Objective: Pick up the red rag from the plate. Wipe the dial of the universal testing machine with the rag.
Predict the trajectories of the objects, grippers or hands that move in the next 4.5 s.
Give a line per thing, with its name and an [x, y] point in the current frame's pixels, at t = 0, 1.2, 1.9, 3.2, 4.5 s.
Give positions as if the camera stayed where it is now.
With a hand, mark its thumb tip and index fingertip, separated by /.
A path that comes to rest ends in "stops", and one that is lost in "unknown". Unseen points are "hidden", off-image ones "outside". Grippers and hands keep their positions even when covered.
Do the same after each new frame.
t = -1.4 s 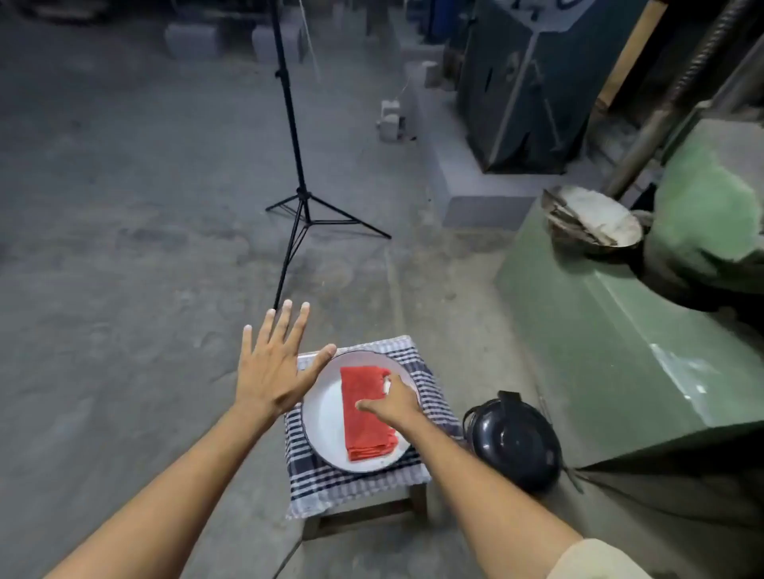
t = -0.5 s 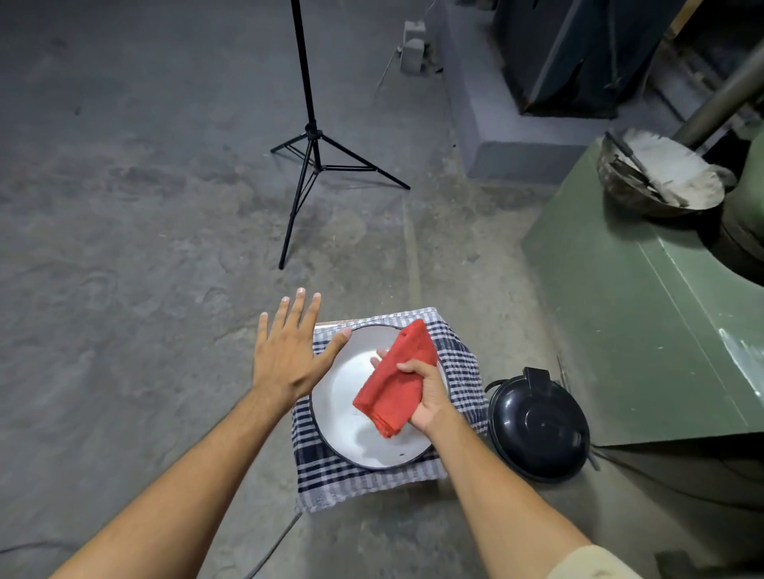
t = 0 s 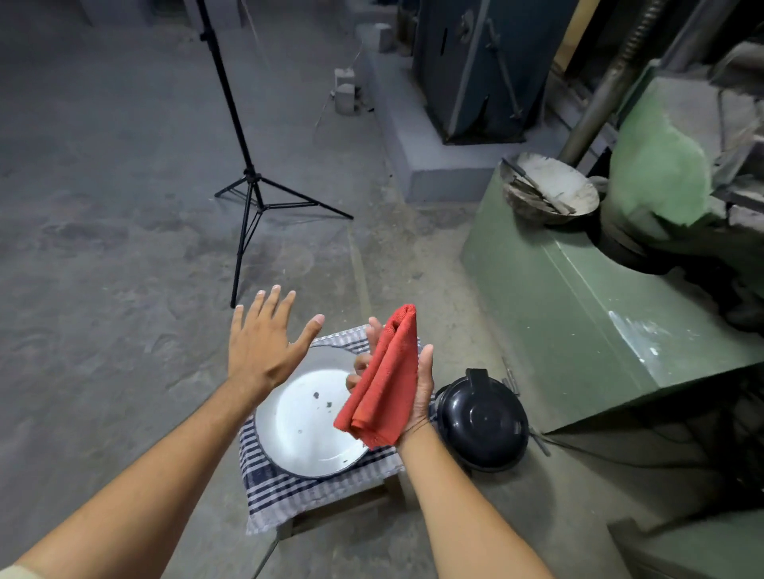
red rag: [384, 378] outside hidden hidden hidden

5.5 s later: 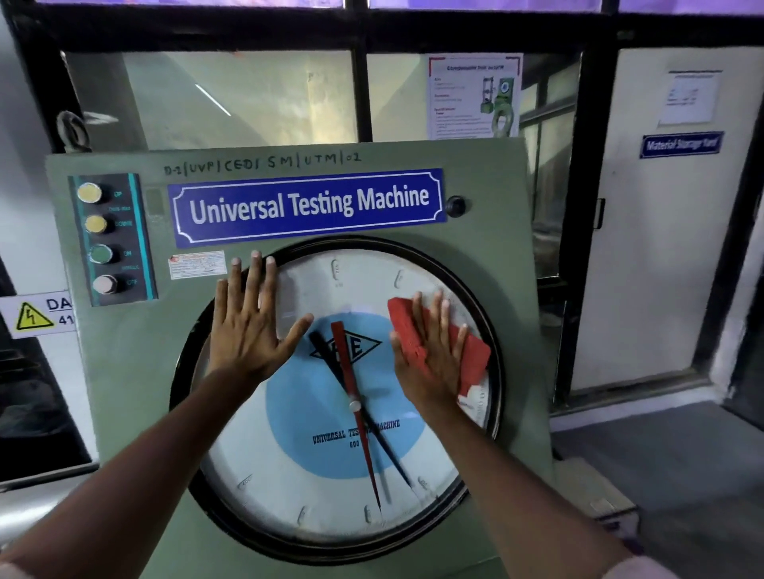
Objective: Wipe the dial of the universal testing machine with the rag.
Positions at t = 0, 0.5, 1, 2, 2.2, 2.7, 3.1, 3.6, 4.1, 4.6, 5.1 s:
red rag: [438, 346] [427, 356] [413, 341] [356, 309] [336, 315] [313, 317] [423, 306] [446, 356] [401, 306] [459, 372] [460, 389]
left hand: [305, 314]/[263, 260] [304, 315]/[263, 261] [300, 320]/[260, 265] [234, 363]/[185, 312] [246, 358]/[196, 307] [248, 363]/[196, 313] [274, 344]/[231, 287] [289, 345]/[253, 289] stops
right hand: [401, 330]/[426, 295] [390, 342]/[418, 308] [369, 338]/[394, 298] [287, 316]/[317, 264] [299, 320]/[311, 266] [272, 333]/[273, 274] [384, 296]/[410, 260] [405, 326]/[440, 299] [360, 305]/[377, 258] [425, 347]/[458, 319] [425, 367]/[460, 342]

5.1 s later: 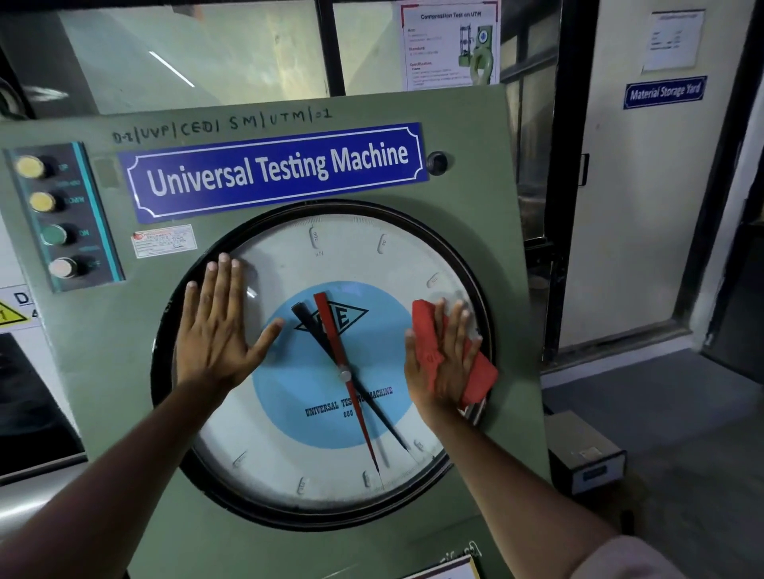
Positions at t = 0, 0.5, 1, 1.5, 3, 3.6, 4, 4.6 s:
red rag: [451, 352] [376, 242] [342, 236] [262, 266] [338, 206] [286, 224] [417, 233] [445, 325]
left hand: [277, 319]/[229, 263] [264, 332]/[213, 281] [260, 343]/[205, 296] [255, 345]/[198, 301] [261, 342]/[200, 302] [258, 344]/[199, 302] [267, 338]/[200, 302] [273, 334]/[202, 300]
right hand: [415, 333]/[448, 306] [317, 215]/[346, 171] [288, 220]/[304, 169] [210, 274]/[201, 219] [269, 191]/[286, 159] [236, 228]/[225, 173] [377, 215]/[399, 173] [411, 297]/[444, 270]

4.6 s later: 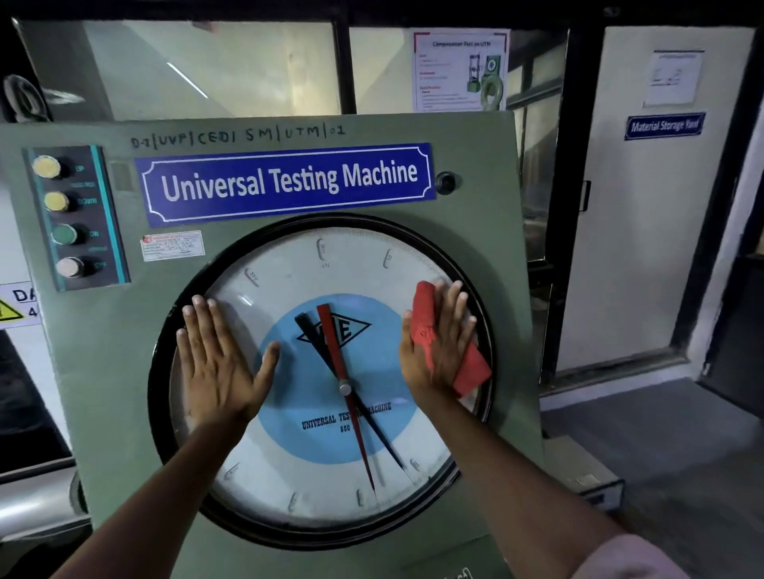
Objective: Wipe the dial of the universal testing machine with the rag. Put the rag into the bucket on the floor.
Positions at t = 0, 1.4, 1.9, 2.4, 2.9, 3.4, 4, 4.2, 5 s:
red rag: [446, 341] [374, 310] [302, 299] [5, 380] hidden hidden hidden hidden hidden
left hand: [274, 343]/[205, 305] [263, 349]/[201, 306] [226, 355]/[182, 296] outside unknown
right hand: [414, 312]/[447, 286] [329, 293]/[356, 250] [285, 290]/[290, 235] outside unknown

